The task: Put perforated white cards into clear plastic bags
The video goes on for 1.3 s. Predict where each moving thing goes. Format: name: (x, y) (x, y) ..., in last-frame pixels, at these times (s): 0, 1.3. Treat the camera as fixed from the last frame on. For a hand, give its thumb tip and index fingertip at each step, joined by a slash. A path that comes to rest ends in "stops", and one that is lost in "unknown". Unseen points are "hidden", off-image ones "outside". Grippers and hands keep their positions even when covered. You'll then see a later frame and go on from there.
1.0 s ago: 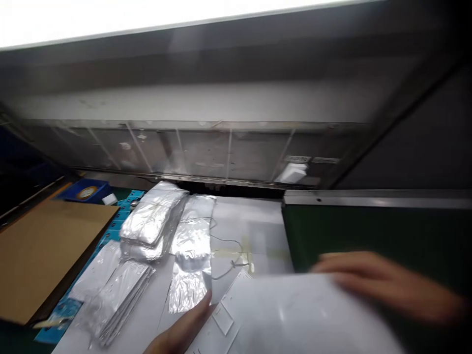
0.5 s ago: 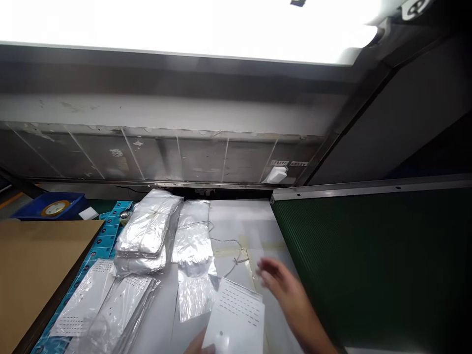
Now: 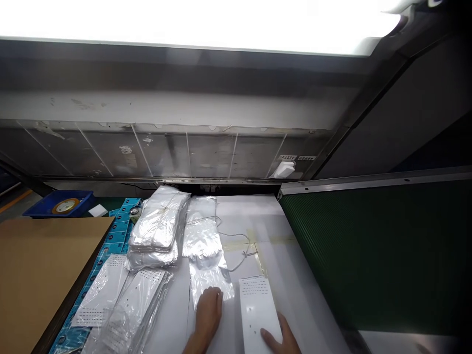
left hand: (221, 295)/(223, 298) (219, 284)/(221, 288)
right hand: (267, 319)/(273, 311) (258, 314)/(259, 305)

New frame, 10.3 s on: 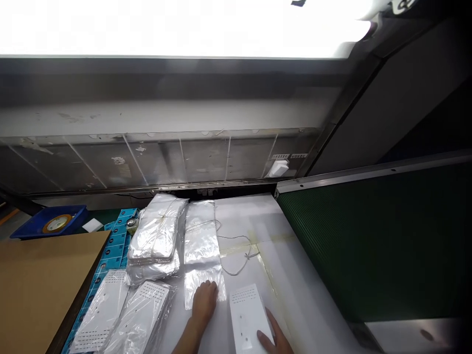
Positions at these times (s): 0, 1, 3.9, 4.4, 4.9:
white perforated card: hidden (231, 309) (228, 351) outside (234, 348)
clear plastic bag: (204, 278) (204, 265) hidden hidden hidden
left hand: (217, 289)/(217, 294) (203, 278)/(205, 276) (199, 333)/(202, 324) (198, 334)/(198, 318) (204, 328)/(204, 313)

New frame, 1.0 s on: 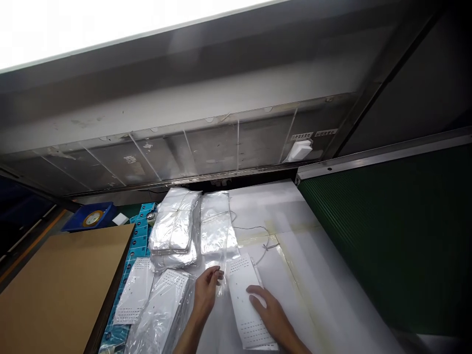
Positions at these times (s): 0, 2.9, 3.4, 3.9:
white perforated card: (249, 302) (247, 343) (246, 347) (253, 342)
left hand: (219, 271)/(221, 268) (218, 323)/(221, 313) (217, 323)/(217, 307) (222, 320)/(222, 303)
right hand: (254, 293)/(248, 291) (254, 299)/(252, 297) (256, 300)/(256, 307) (254, 298)/(257, 305)

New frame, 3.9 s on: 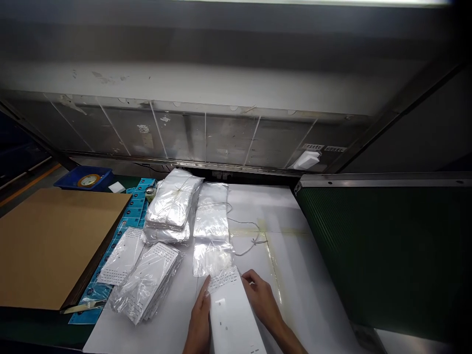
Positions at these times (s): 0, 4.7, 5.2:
white perforated card: (234, 313) hidden (149, 273)

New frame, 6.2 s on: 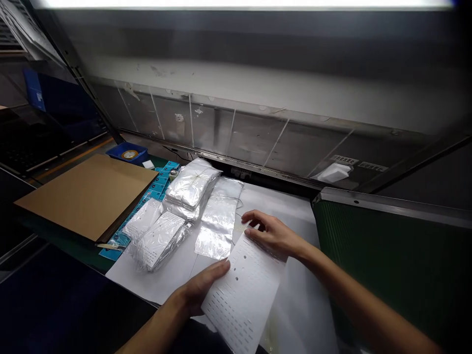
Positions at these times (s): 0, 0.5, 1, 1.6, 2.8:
white perforated card: (246, 290) (220, 264) (238, 279) (240, 279) (224, 241)
clear plastic bag: hidden (209, 239) (209, 239) (215, 237) (218, 234)
left hand: (228, 260)/(244, 266) (208, 267)/(209, 259) (218, 253)/(220, 256) (220, 245)/(220, 252) (222, 244)/(221, 250)
right hand: (249, 228)/(243, 219) (228, 270)/(233, 265) (248, 286)/(260, 284) (246, 281)/(257, 276) (226, 251)/(221, 254)

